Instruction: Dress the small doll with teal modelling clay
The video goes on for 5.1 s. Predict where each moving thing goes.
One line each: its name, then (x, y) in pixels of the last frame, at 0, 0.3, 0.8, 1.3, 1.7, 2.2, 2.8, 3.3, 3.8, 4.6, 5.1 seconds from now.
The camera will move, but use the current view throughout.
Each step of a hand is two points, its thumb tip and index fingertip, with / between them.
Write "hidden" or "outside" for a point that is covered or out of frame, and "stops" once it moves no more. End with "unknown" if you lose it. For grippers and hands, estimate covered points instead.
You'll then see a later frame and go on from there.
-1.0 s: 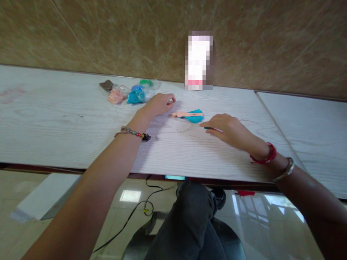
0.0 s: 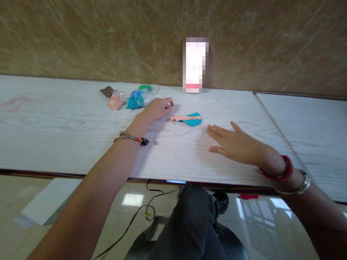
right hand: (209, 146)/(204, 133) (210, 132)/(205, 134) (207, 132)/(202, 134) (206, 135)/(202, 136) (205, 148)/(200, 133) (207, 147)/(200, 134) (211, 143)/(208, 126) (211, 140)/(207, 131) (210, 139)/(205, 129) (215, 141)/(210, 127) (210, 144)/(205, 133)

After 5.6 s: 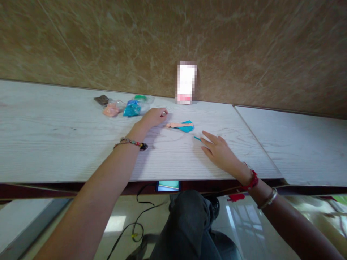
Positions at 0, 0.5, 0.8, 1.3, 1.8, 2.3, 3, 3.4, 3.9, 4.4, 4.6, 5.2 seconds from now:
small teal clay piece: (198, 139) (198, 139) (198, 140) (201, 138) (197, 138) (195, 137) (193, 136) (190, 141) (191, 140) (190, 140) (194, 140) (195, 139)
left hand: (166, 117)/(168, 115) (166, 117)/(168, 115) (166, 117)/(167, 115) (166, 117)/(167, 114) (166, 117)/(167, 114) (165, 118)/(167, 115) (166, 117)/(167, 115) (165, 116)/(168, 114) (179, 143)/(185, 140) (182, 147)/(185, 144) (182, 147)/(187, 143) (185, 148)/(189, 142)
right hand: (203, 147)/(198, 140) (204, 149)/(201, 140) (205, 151)/(201, 140) (205, 148)/(201, 142) (201, 147)/(197, 139) (194, 144)/(190, 136) (196, 137)/(189, 135) (195, 140)/(188, 138) (194, 144)/(187, 144) (195, 142)/(187, 140) (196, 143)/(189, 142) (199, 143)/(191, 143)

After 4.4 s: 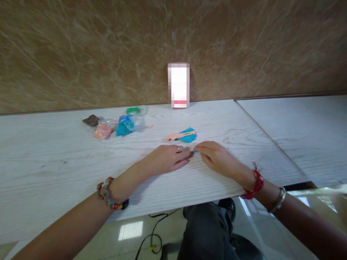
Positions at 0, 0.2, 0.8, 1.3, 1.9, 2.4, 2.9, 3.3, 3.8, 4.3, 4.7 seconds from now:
small teal clay piece: (195, 152) (199, 150) (201, 149) (204, 150) (201, 151) (203, 151) (203, 151) stops
left hand: (188, 162)/(191, 156) (188, 161)/(192, 154) (191, 162)/(194, 152) (191, 161)/(193, 153) (193, 160)/(194, 150) (195, 160)/(196, 151) (194, 160)/(197, 151) stops
right hand: (201, 153)/(192, 152) (203, 154)/(194, 154) (206, 154)/(196, 154) (207, 154)/(199, 154) (215, 153)/(201, 150) (213, 154)/(200, 151) (216, 155)/(203, 152) (218, 154)/(204, 151) (219, 154)/(206, 151) (218, 152)/(203, 148) (216, 151)/(200, 148)

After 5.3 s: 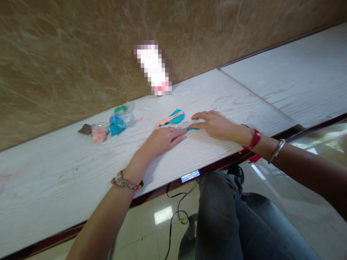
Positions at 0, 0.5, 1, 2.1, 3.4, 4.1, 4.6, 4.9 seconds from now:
right hand: (203, 124)/(189, 126) (209, 121)/(195, 122) (209, 122)/(196, 123) (202, 124)/(187, 125) (211, 123)/(197, 126) (212, 122)/(198, 126) (212, 123)/(197, 125) (202, 132)/(192, 128)

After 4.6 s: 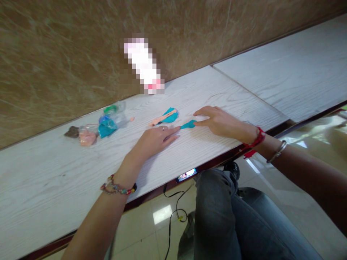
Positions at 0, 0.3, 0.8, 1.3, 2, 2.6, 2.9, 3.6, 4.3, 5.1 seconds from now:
left hand: (177, 137)/(179, 128) (175, 137)/(177, 127) (174, 136)/(175, 129) (171, 137)/(175, 130) (173, 137)/(176, 127) (175, 131)/(175, 126) (174, 129)/(174, 129) (171, 129)/(174, 126) (171, 135)/(174, 130) (175, 137)/(177, 127)
right hand: (206, 121)/(191, 124) (197, 131)/(186, 128) (194, 129)/(183, 127) (190, 130)/(178, 127) (193, 125)/(179, 118) (192, 126)/(182, 120) (191, 126)/(181, 120) (193, 128)/(184, 123) (194, 127)/(186, 120) (194, 135)/(183, 128)

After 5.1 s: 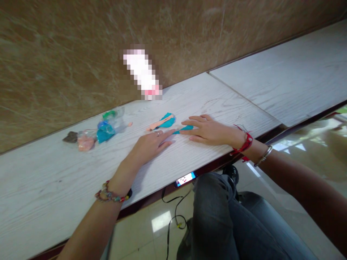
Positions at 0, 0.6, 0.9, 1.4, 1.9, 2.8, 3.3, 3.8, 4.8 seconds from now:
small teal clay piece: (186, 129) (184, 131) (184, 131) (182, 130) (176, 134) (183, 131) (184, 129) (177, 125) (168, 120)
left hand: (172, 142)/(174, 132) (174, 143)/(176, 132) (174, 143)/(176, 129) (173, 141)/(175, 128) (155, 132)/(158, 131) (153, 133)/(159, 129) (154, 133)/(158, 131) (165, 127)/(169, 126) (161, 116)/(162, 118)
right hand: (190, 140)/(180, 133) (190, 135)/(180, 128) (194, 133)/(184, 126) (193, 136)/(182, 131) (174, 136)/(170, 137) (171, 133)/(172, 135) (175, 127)/(175, 127) (169, 117)/(169, 109) (168, 120)/(167, 113)

